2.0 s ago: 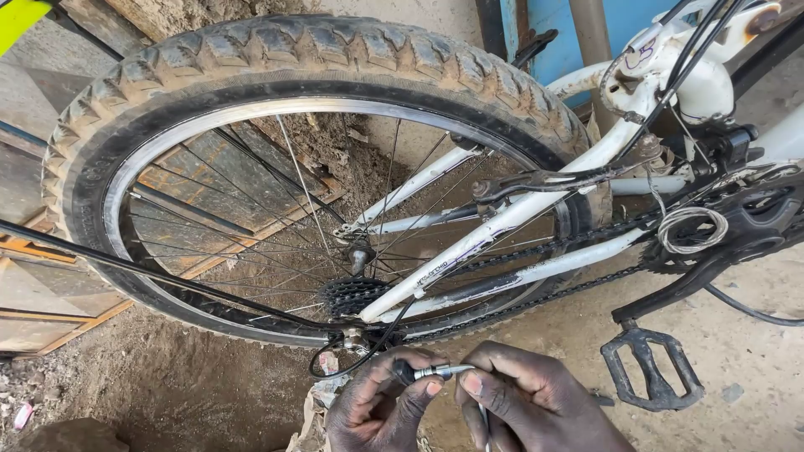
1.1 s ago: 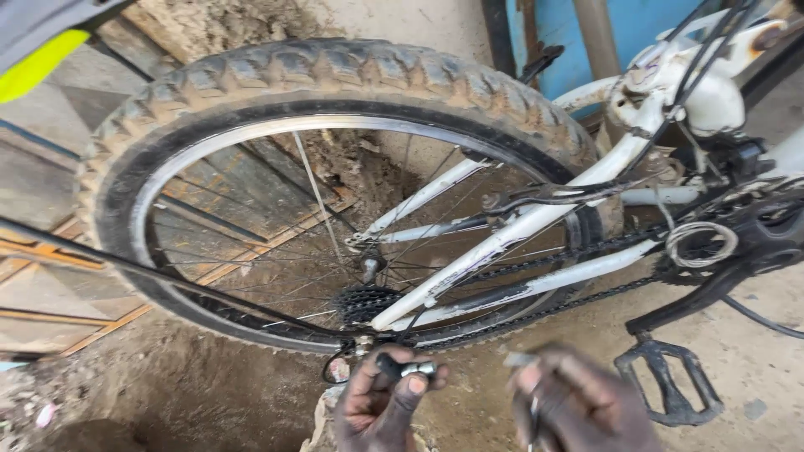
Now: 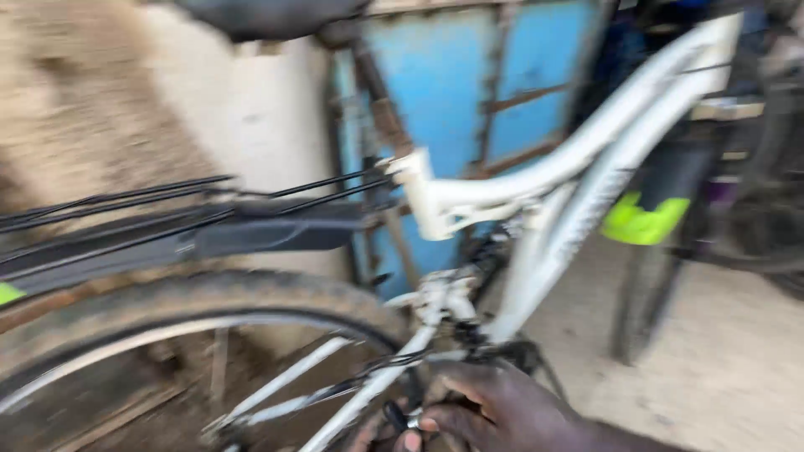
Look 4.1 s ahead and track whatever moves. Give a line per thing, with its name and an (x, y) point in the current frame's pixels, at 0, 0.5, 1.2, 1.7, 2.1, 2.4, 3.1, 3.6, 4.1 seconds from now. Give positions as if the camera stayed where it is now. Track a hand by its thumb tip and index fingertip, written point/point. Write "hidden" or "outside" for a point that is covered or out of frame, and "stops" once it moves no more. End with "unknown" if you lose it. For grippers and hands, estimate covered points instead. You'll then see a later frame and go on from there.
black brake pad with threaded metal post: (397, 417) (509, 403) (515, 404) (511, 412) (505, 411) (508, 412) (505, 414) stops
small metal washer: (448, 440) (539, 395) (537, 400) (531, 406) (550, 390) hidden hidden hidden hidden
left hand: (435, 427)/(428, 398) (524, 422)/(515, 395) (523, 415)/(522, 398) (515, 420)/(519, 402) (506, 419)/(513, 401) (506, 417)/(516, 402) (505, 419)/(519, 406) (510, 424)/(511, 403) (503, 424)/(507, 404)
right hand: (429, 409)/(423, 407) (539, 396)/(536, 408) (546, 403)/(537, 401) (541, 405)/(537, 404) (551, 396)/(529, 385) (530, 412)/(520, 402) (522, 417)/(511, 405) (525, 419)/(514, 401) (531, 412)/(523, 401)

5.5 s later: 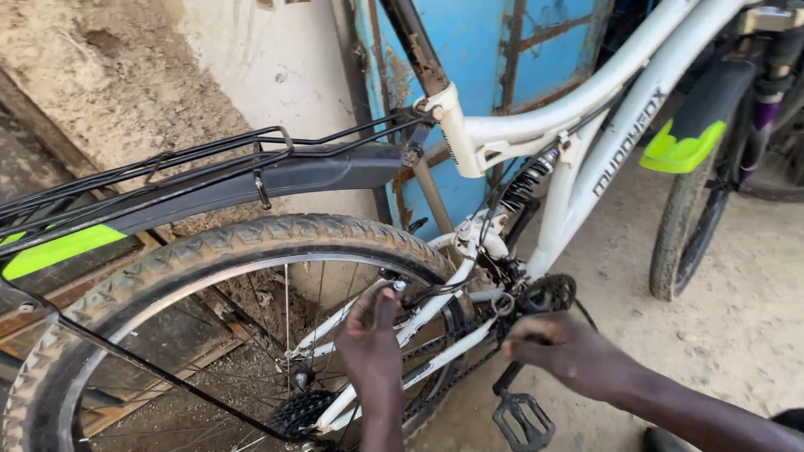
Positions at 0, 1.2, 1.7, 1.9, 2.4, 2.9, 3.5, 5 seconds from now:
black brake pad with threaded metal post: (388, 288) (430, 286) (432, 286) (435, 286) (426, 291) (423, 279) (419, 282) hidden
dark metal V-brake arm: (438, 290) (455, 289) (444, 297) (445, 297) (448, 293) (443, 271) (443, 269) (447, 275)
left hand: (389, 297)/(387, 290) (428, 281)/(408, 271) (432, 284)/(426, 278) (435, 284)/(420, 275) (437, 301)/(417, 282) (444, 282)/(419, 281) (441, 282)/(420, 281) (445, 275)/(426, 284)
right hand: (506, 349)/(507, 363) (457, 305)/(451, 311) (441, 302)/(464, 316) (441, 303)/(461, 312) (435, 307)/(457, 316) (439, 308)/(455, 308) (441, 310)/(465, 311) (443, 309)/(458, 304)

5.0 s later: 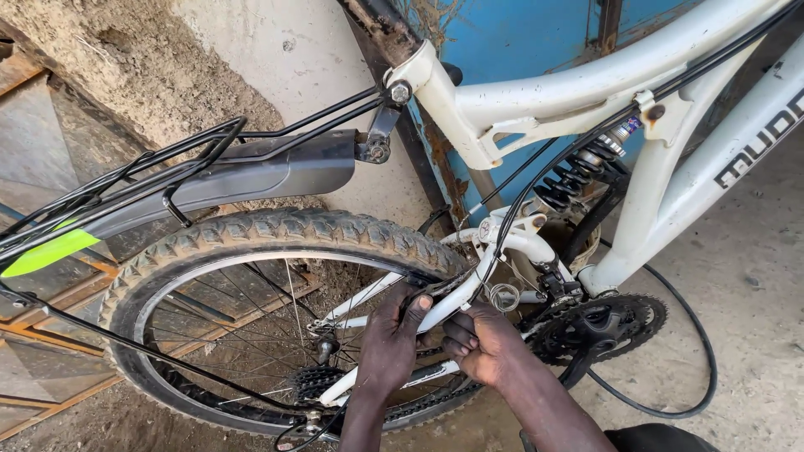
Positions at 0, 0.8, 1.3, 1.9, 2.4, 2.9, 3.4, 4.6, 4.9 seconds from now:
small silver barrel nut: hidden hidden hidden hidden hidden (508, 384) (493, 419) hidden hidden
small metal washer: hidden hidden hidden hidden hidden (518, 383) (498, 408) hidden hidden
metal spacer washer: hidden hidden hidden hidden hidden (515, 389) (498, 422) (480, 397) (477, 392)
left hand: (425, 294)/(421, 291) (429, 291)/(415, 288) (431, 291)/(418, 286) (428, 288)/(404, 283) (420, 289)/(427, 297) (431, 284)/(430, 291) (422, 292)/(428, 296) (423, 292)/(431, 306) (425, 292)/(434, 305)
right hand: (455, 315)/(469, 314) (457, 310)/(473, 314) (457, 312)/(473, 312) (454, 308)/(469, 309) (466, 312)/(477, 317) (522, 385)/(491, 357) (502, 410)/(478, 393) (504, 414)/(492, 397) (477, 399)/(476, 392)

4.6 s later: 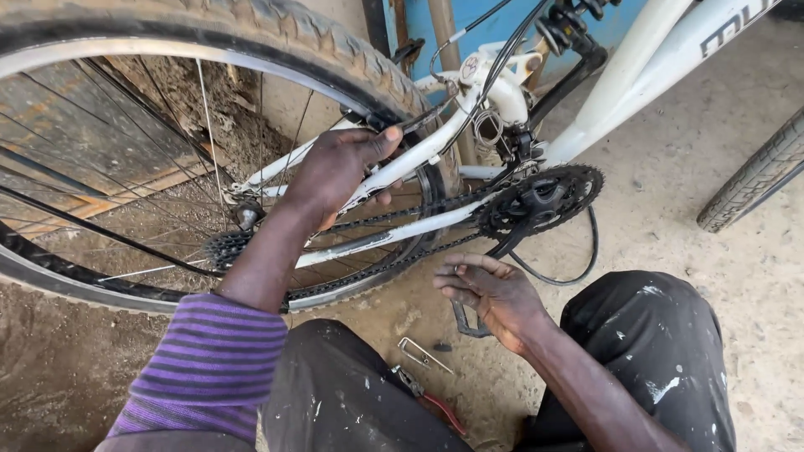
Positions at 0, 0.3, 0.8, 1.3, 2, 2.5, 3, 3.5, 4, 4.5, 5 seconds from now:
small silver barrel nut: hidden hidden hidden hidden hidden (435, 315) (444, 294) hidden hidden hidden hidden
small metal washer: hidden hidden hidden hidden hidden (439, 306) (447, 284) (429, 239) (408, 189) (371, 164) (377, 157)
metal spacer washer: (444, 252) (439, 248) (385, 161) hidden hidden hidden hidden hidden hidden hidden hidden
left hand: (399, 128)/(400, 154) (398, 133)/(399, 157) (392, 128)/(389, 153) (393, 126)/(393, 152) (391, 126)/(392, 155) (390, 130)/(396, 160) (394, 129)/(400, 157) (396, 127)/(400, 154) (392, 128)/(397, 154) (389, 125)/(386, 157) (390, 125)/(382, 160)
right hand: (460, 270)/(447, 257) (440, 254)/(437, 249) (388, 165)/(389, 158) (385, 162)/(385, 148) (386, 163)/(387, 148) (446, 301)/(423, 280) (450, 293)/(423, 260) (450, 286)/(432, 277) (411, 196)/(404, 187) (385, 165)/(384, 162) (372, 159)/(376, 152)

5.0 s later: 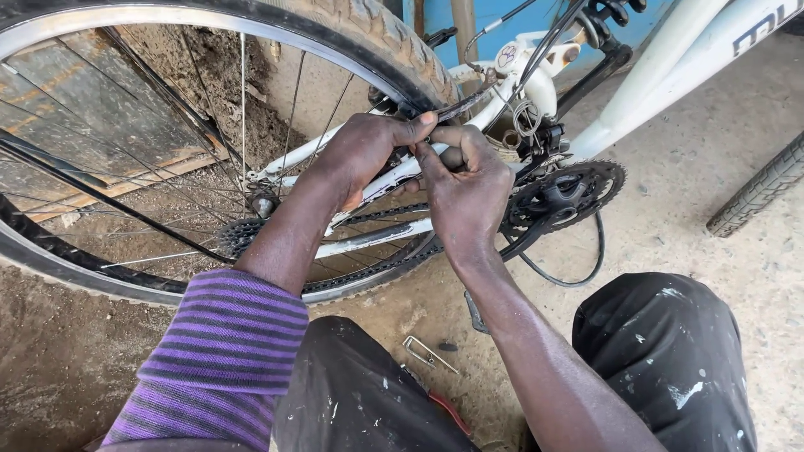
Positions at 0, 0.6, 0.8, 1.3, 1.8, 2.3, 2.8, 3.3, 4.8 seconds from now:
left hand: (431, 111)/(418, 148) (433, 107)/(423, 140) (444, 109)/(428, 135) (441, 113)/(436, 144) (436, 116)/(439, 148) (434, 110)/(423, 137) (430, 107)/(416, 133) (435, 109)/(424, 138) (431, 97)/(427, 138)
right hand: (418, 143)/(424, 136) (418, 142)/(429, 128) (424, 145)/(430, 135) (492, 255)/(471, 219) (495, 248)/(475, 230) (457, 192)/(445, 174) (426, 158)/(431, 142) (424, 149)/(431, 142) (413, 148)/(427, 139)

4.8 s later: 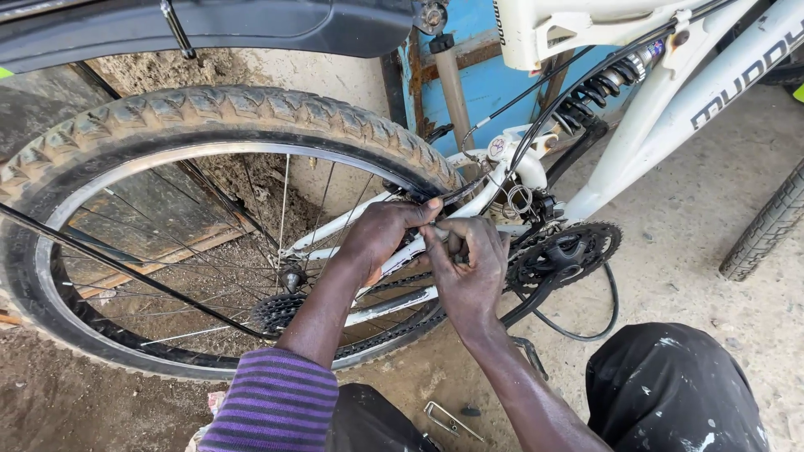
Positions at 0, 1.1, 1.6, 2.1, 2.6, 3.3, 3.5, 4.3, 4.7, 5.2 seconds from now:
black brake pad with threaded metal post: (417, 198) (422, 196) (425, 193) (428, 193) (424, 193) (427, 193) (426, 193) (440, 202) stops
dark metal V-brake arm: (460, 193) (459, 195) (461, 191) (462, 192) (459, 194) (460, 193) (462, 192) (470, 212) stops
right hand: (426, 230)/(439, 223) (432, 229)/(443, 219) (438, 218)/(445, 219) (438, 214)/(449, 208) (446, 216)/(452, 217) (439, 218)/(446, 223) (441, 218)/(446, 218) (442, 226)/(447, 232) (432, 240)/(439, 237) (432, 234)/(441, 237)

